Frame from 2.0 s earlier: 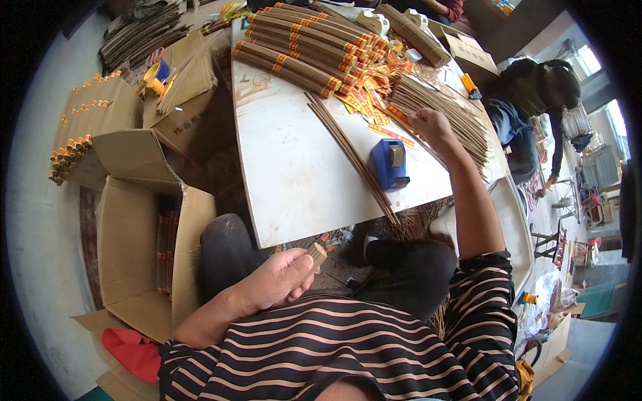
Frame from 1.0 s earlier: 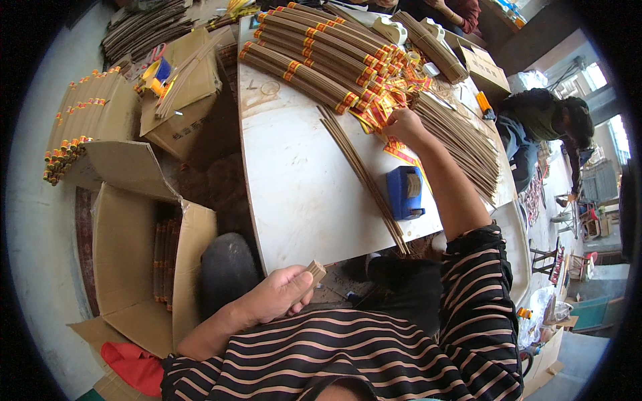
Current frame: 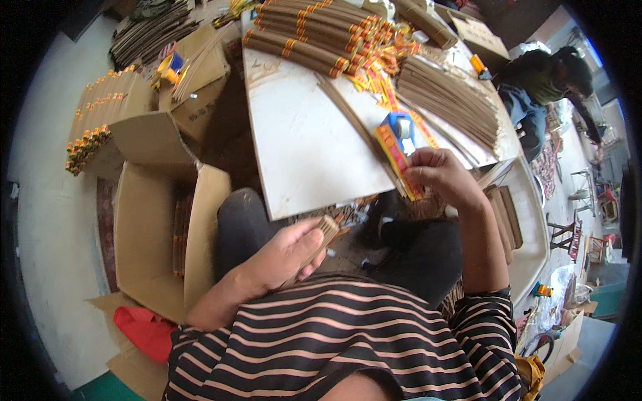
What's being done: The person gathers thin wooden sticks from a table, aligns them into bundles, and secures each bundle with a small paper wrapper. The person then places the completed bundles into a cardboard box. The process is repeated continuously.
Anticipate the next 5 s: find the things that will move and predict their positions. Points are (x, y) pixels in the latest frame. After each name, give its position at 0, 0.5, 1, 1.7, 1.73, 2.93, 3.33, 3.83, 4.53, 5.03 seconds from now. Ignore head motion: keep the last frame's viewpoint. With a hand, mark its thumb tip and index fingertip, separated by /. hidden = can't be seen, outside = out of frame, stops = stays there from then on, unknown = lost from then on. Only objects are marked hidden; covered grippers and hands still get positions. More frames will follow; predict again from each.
bundle of thin wooden sticks: (319, 236) (315, 285) (319, 277) (314, 270) (313, 270) (320, 274) (324, 280) (331, 270) (345, 269) (344, 277)
red and yellow paper wrapper: (398, 160) (364, 277) (367, 269) (337, 262) (336, 262) (341, 258) (344, 260) (347, 258) (357, 262) (359, 272)
left hand: (323, 229)/(334, 230) (339, 258)/(348, 264) (337, 261)/(347, 263) (326, 263)/(340, 263) (326, 262)/(340, 262) (326, 259)/(341, 268) (329, 259)/(346, 263) (336, 261)/(345, 247) (351, 275)/(349, 239) (354, 282)/(339, 225)
right hand: (407, 172)/(406, 174) (365, 277)/(365, 275) (374, 272)/(369, 274) (335, 269)/(340, 270) (335, 268)/(339, 270) (338, 267)/(348, 270) (341, 269)/(347, 272) (345, 267)/(353, 265) (358, 275)/(351, 268) (359, 287)/(351, 266)

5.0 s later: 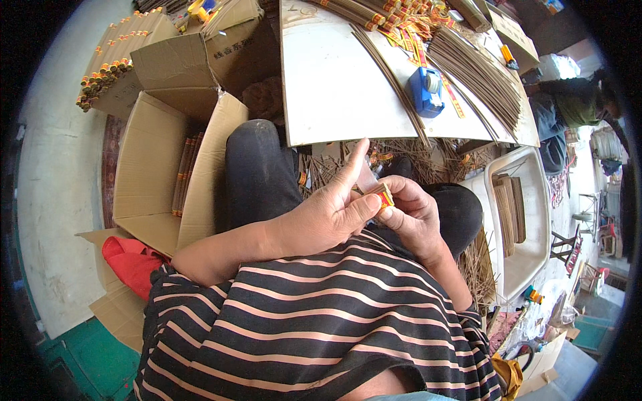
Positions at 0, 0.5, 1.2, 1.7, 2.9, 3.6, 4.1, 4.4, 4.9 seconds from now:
bundle of thin wooden sticks: (366, 198) (366, 208) (356, 205) (355, 206) (372, 195) (372, 218) (365, 223) (364, 228) (358, 236)
red and yellow paper wrapper: (383, 195) (379, 197) (379, 195) (378, 195) (386, 187) (385, 205) (383, 212) (387, 220) (390, 236)
left hand: (380, 199)/(366, 147) (382, 208)/(364, 151) (373, 190)/(360, 153) (372, 191)/(363, 162) (381, 197)/(358, 140) (393, 220)/(372, 167) (384, 214)/(374, 168) (379, 217)/(376, 172) (385, 203)/(388, 180)
right hand: (381, 211)/(374, 190) (384, 214)/(377, 200) (372, 218)/(388, 190) (373, 207)/(386, 205) (386, 202)/(378, 186) (392, 230)/(386, 207) (387, 221)/(381, 205) (390, 222)/(383, 210) (396, 233)/(389, 227)

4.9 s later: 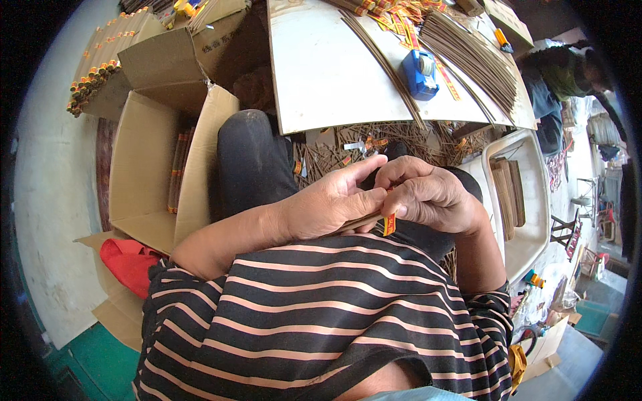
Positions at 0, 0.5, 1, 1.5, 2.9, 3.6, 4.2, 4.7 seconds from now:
bundle of thin wooden sticks: (356, 223) (349, 187) (342, 187) (332, 206) (366, 102) (376, 95) stops
red and yellow paper wrapper: (389, 221) (370, 171) (364, 166) (372, 177) hidden hidden (425, 43) (424, 43)
left hand: (383, 187)/(385, 164) (368, 172)/(357, 140) (359, 161)/(363, 169) (363, 154)/(385, 177) (417, 23)/(422, 40) (426, 42)/(427, 51) stops
right hand: (395, 218)/(388, 212) (377, 186)/(383, 181) (368, 177)/(369, 180) (371, 190)/(373, 159) (428, 79)/(431, 87) (435, 89)/(435, 91) (428, 102)/(425, 106) (427, 103)/(425, 107)

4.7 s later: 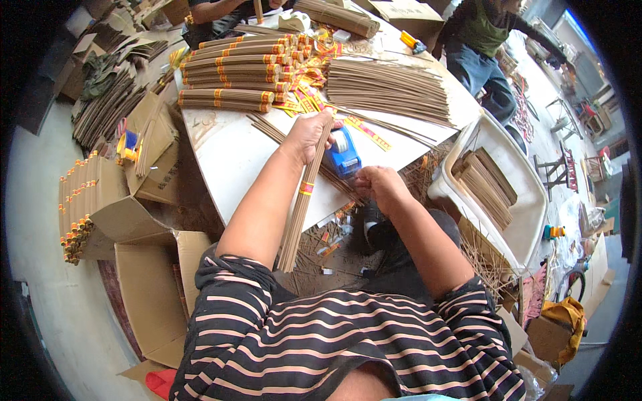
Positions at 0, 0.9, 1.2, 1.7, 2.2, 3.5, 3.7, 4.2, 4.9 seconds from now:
bundle of thin wooden sticks: (308, 186) (275, 311) (273, 316) (278, 318) (286, 321) (292, 311) (291, 313) (288, 315) (254, 297)
red and yellow paper wrapper: (330, 112) (315, 231) (310, 237) (312, 240) (319, 250) (321, 251) (319, 254) (312, 257) (253, 219)
left hand: (330, 108)/(336, 119) (309, 235)/(325, 237) (304, 245)/(323, 242) (304, 253)/(325, 248) (308, 258)/(330, 261) (298, 247)/(329, 238) (294, 250)/(330, 233) (286, 245)/(320, 257) (212, 221)/(277, 191)
right hand: (360, 170)/(360, 175) (328, 248)/(334, 243) (321, 252)/(331, 248) (316, 257)/(337, 247) (321, 269)/(351, 255) (324, 269)/(346, 245) (322, 269)/(340, 241) (322, 268)/(320, 248) (313, 244)/(298, 199)

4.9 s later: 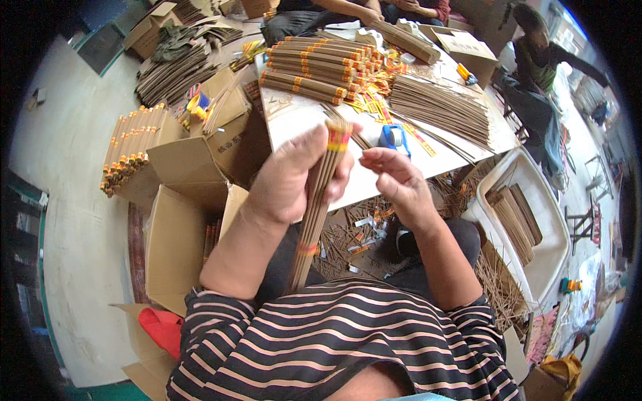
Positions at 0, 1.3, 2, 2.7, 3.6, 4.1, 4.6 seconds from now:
bundle of thin wooden sticks: (317, 204) (289, 137) (452, 123) (323, 193) (329, 190) (327, 203) (324, 197)
red and yellow paper wrapper: (339, 137) hidden (369, 203) (368, 277) (376, 273) (374, 276) (371, 279)
left hand: (315, 123)/(357, 129) (221, 76)/(245, 80) (331, 180)/(343, 192) (282, 98)/(282, 115) (296, 114)/(294, 106) (284, 111)/(294, 100) (293, 102)/(289, 105)
right hand: (371, 181)/(363, 154) (347, 148)/(344, 124) (392, 144)/(400, 153) (320, 222)/(334, 225) (315, 207)/(327, 203) (311, 217)/(323, 217) (308, 211)/(322, 209)

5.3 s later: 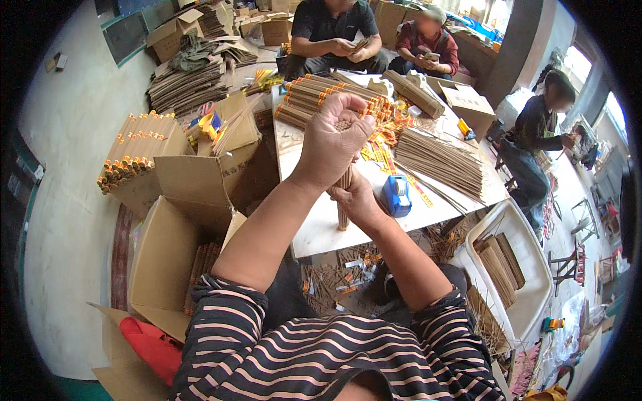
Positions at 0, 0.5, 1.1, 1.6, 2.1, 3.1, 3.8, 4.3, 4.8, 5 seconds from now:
bundle of thin wooden sticks: (344, 180) (344, 175) (345, 198) (346, 188) (348, 174) (339, 175) (336, 169) (349, 150) (380, 207) (372, 248)
red and yellow paper wrapper: (343, 225) (345, 225) (364, 286) hidden hidden hidden hidden hidden hidden hidden
left hand: (371, 118)/(364, 107) (365, 109)/(364, 102) (357, 124)/(351, 115) (374, 164)/(349, 142) (391, 141)/(368, 144) (368, 128)/(353, 132) (364, 134)/(352, 148) (376, 142)/(358, 150) (379, 225)/(375, 210) (377, 257)/(376, 246)
right hand: (322, 184)/(327, 174) (322, 177)/(327, 171) (318, 199)/(327, 200) (326, 196)/(331, 178) (323, 185)/(327, 168) (316, 186)/(320, 168) (315, 180)/(319, 162) (319, 187)/(321, 165) (356, 206)/(373, 195) (368, 232)/(375, 231)

